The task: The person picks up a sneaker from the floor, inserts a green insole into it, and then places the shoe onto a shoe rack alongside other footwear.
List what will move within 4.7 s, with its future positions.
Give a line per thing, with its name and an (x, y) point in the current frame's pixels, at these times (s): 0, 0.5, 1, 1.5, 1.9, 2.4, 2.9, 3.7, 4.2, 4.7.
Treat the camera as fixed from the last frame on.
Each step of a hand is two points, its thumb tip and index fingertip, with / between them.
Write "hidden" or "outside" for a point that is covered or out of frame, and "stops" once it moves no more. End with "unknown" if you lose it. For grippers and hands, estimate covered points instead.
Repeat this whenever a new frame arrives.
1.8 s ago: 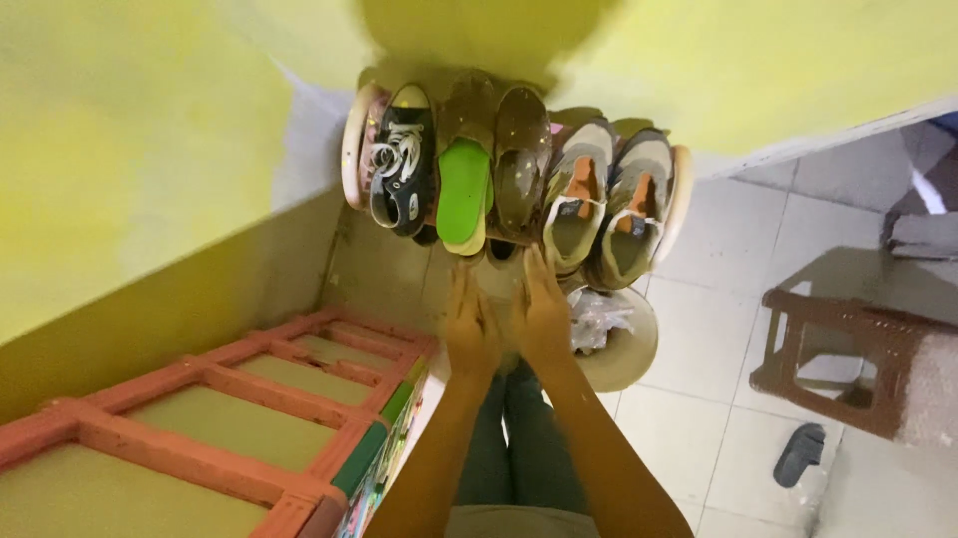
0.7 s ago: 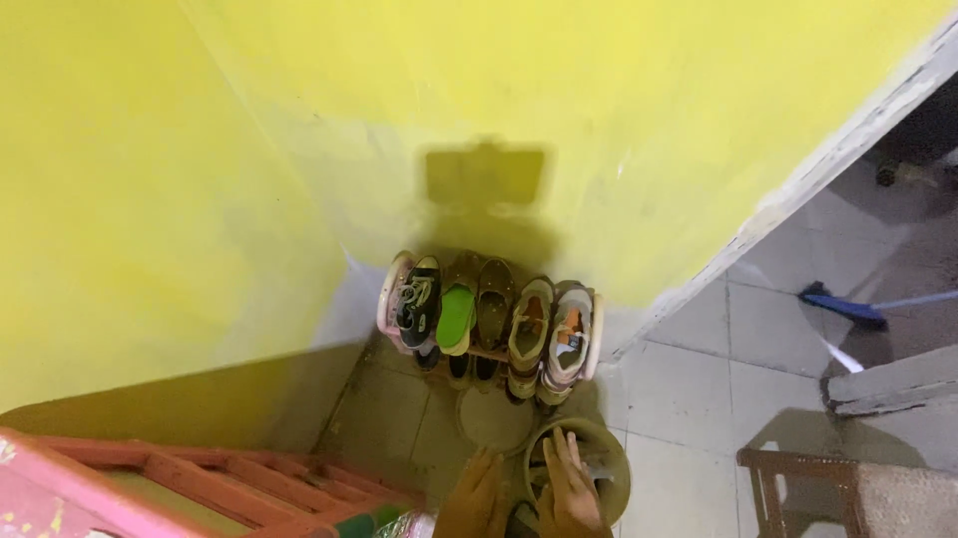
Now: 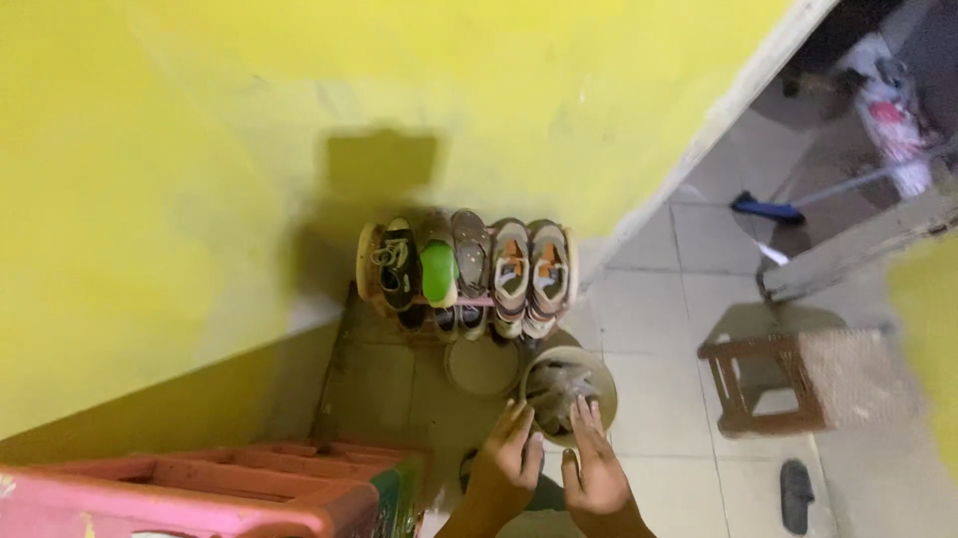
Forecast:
left hand: (535, 435)/(527, 409) (568, 467)/(565, 434) (675, 525)/(688, 488) outside outside outside outside outside outside outside
right hand: (571, 456)/(576, 405) (635, 515)/(655, 464) outside outside outside outside outside outside outside outside

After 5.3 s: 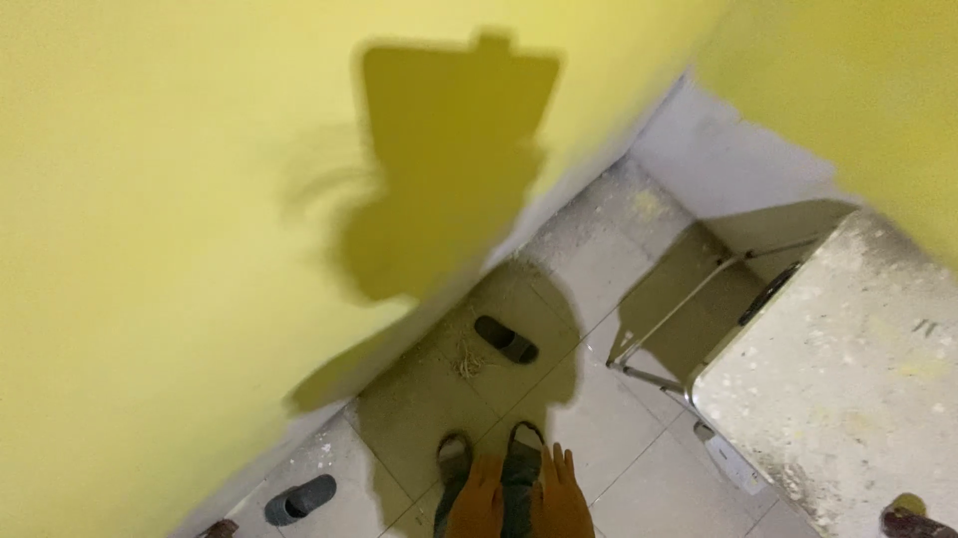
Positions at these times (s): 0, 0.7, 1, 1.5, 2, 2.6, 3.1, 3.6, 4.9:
grey slide sandal: (506, 339) (506, 339) (506, 339) (506, 339) (515, 370) (497, 409) (492, 420) (495, 426) outside
white shoelace: (469, 363) (469, 363) (469, 363) (469, 363) (477, 370) (480, 399) (479, 426) (474, 455) outside
left hand: (489, 475)/(488, 444) (491, 410)/(494, 388) (486, 391)/(478, 371) (481, 390)/(471, 364) (482, 381)/(476, 379) (487, 412)/(477, 397) (488, 443)/(480, 427) (495, 450)/(492, 455) outside
right hand: (536, 480)/(547, 444) (512, 399)/(511, 379) (503, 384)/(504, 367) (509, 369)/(510, 350) (523, 380)/(525, 379) (506, 410)/(509, 398) (500, 447)/(502, 436) (510, 466)/(513, 453) outside

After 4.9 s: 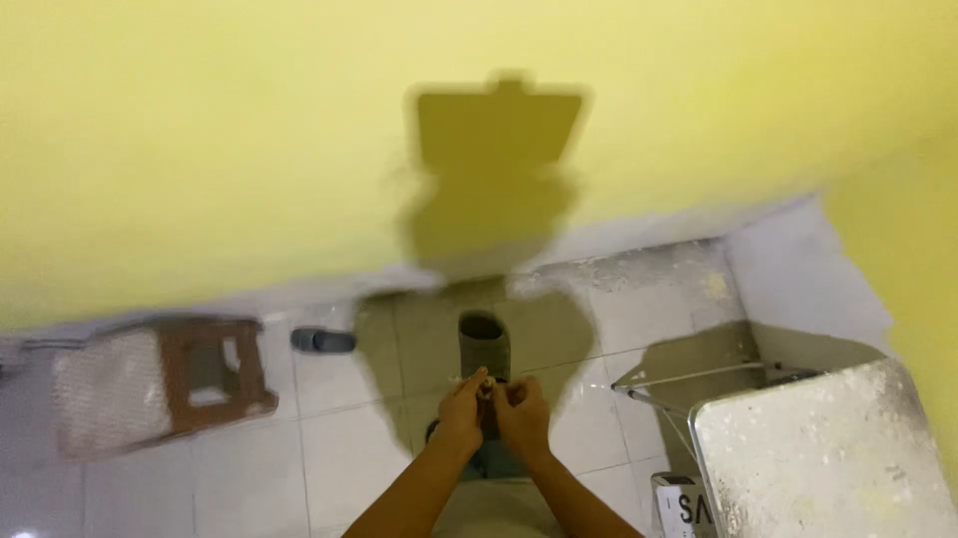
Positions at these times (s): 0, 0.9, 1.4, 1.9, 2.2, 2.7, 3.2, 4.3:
grey slide sandal: (484, 356) (327, 395) (281, 361) (278, 359) (273, 363) (284, 335) (312, 322) (312, 323)
white shoelace: (489, 384) (359, 409) (318, 370) (307, 372) (298, 376) (306, 350) (333, 330) (326, 330)
left hand: (482, 371)/(485, 378) (341, 404)/(351, 413) (302, 369)/(309, 377) (290, 376)/(298, 378) (277, 384)/(287, 386) (301, 354)/(301, 360) (327, 334)/(328, 337) (316, 353)/(322, 351)
right hand: (498, 387)/(510, 388) (352, 413)/(349, 390) (311, 367)/(296, 355) (300, 360)/(289, 350) (292, 365)/(283, 353) (292, 343)/(289, 337) (315, 328)/(322, 320) (314, 325)/(318, 322)

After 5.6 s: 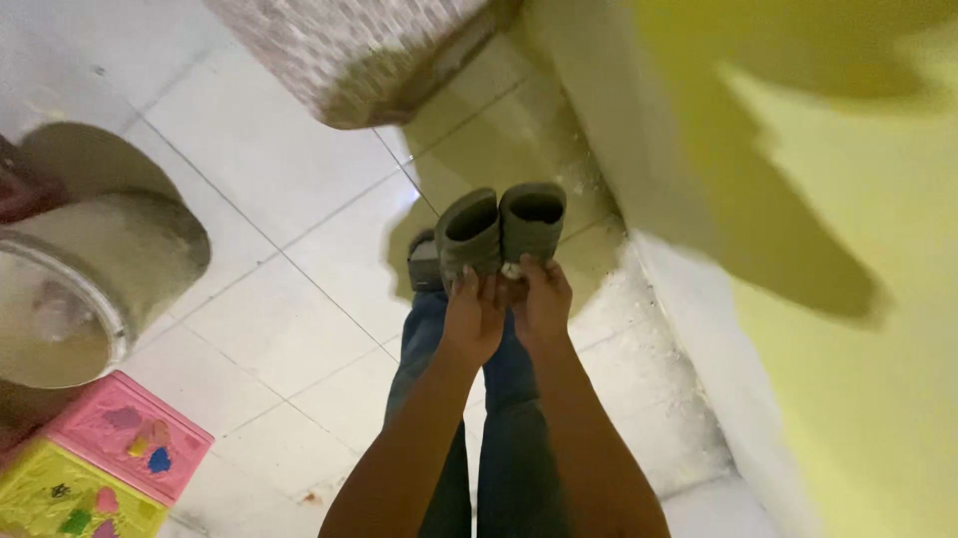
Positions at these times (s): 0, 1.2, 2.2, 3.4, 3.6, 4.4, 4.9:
grey slide sandal: (531, 235) outside outside outside outside outside outside
grey slide sandal: (470, 244) outside outside outside outside outside outside
white shoelace: (512, 272) outside outside outside outside outside outside
left hand: (476, 268)/(484, 261) outside outside outside outside outside outside
right hand: (527, 258)/(530, 257) outside outside outside outside outside outside

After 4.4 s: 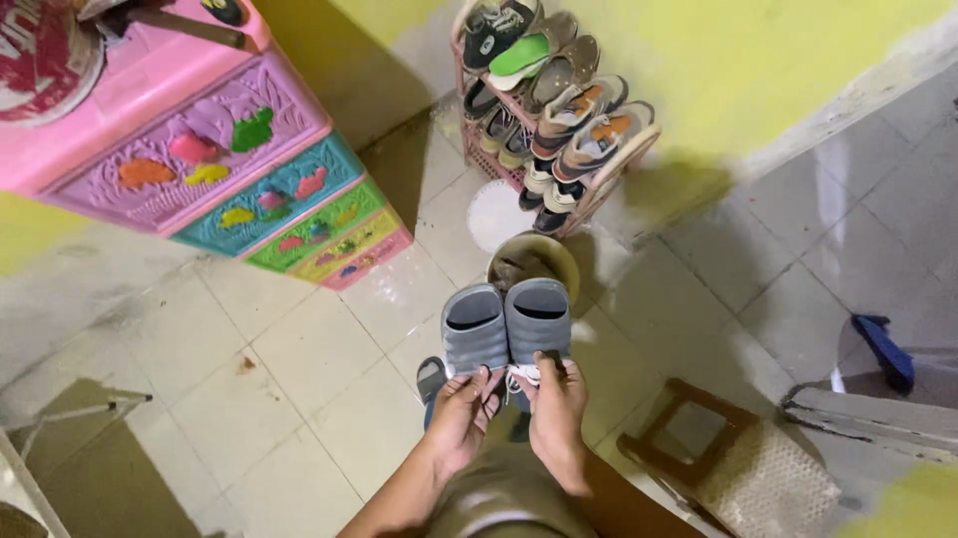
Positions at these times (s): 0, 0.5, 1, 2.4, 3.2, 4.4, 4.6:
grey slide sandal: (539, 329) (478, 293) (478, 258) (492, 211) (492, 210) hidden hidden
grey slide sandal: (474, 335) (413, 283) (425, 231) (471, 179) (471, 182) hidden hidden
white shoelace: (522, 375) (439, 325) (446, 270) (475, 201) (477, 200) hidden hidden
left hand: (481, 370)/(485, 369) (408, 310)/(414, 310) (415, 244)/(425, 243) (463, 181)/(463, 180) (469, 181)/(466, 183) (484, 174)/(488, 174) (477, 183)/(483, 179)
right hand: (541, 356)/(539, 358) (464, 310)/(462, 316) (469, 257)/(466, 263) (489, 199)/(489, 206) (490, 199)/(488, 204) (514, 176)/(518, 173) (504, 191)/(508, 186)

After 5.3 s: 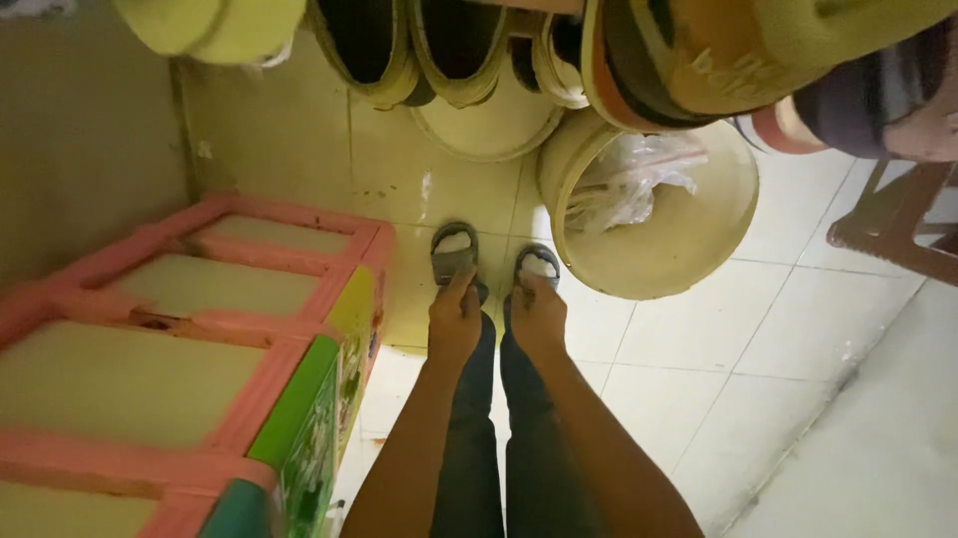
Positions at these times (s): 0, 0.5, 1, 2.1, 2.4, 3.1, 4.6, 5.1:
round white bucket lid: (486, 120) (486, 120) (443, 134) (443, 212) (471, 261) outside outside outside
left hand: (471, 287)/(472, 263) (476, 202)/(479, 173) (487, 155)/(489, 120) (490, 184)/(478, 163) (498, 260)/(482, 239) (526, 397)/(497, 366) (607, 519)/(612, 485) (600, 401)/(599, 385)
right hand: (520, 288)/(522, 272) (502, 161)/(516, 151) (525, 117)/(537, 113) (498, 185)/(503, 179) (508, 241)/(512, 235) (505, 402)/(523, 372) outside/(761, 519) (695, 469)/(711, 456)

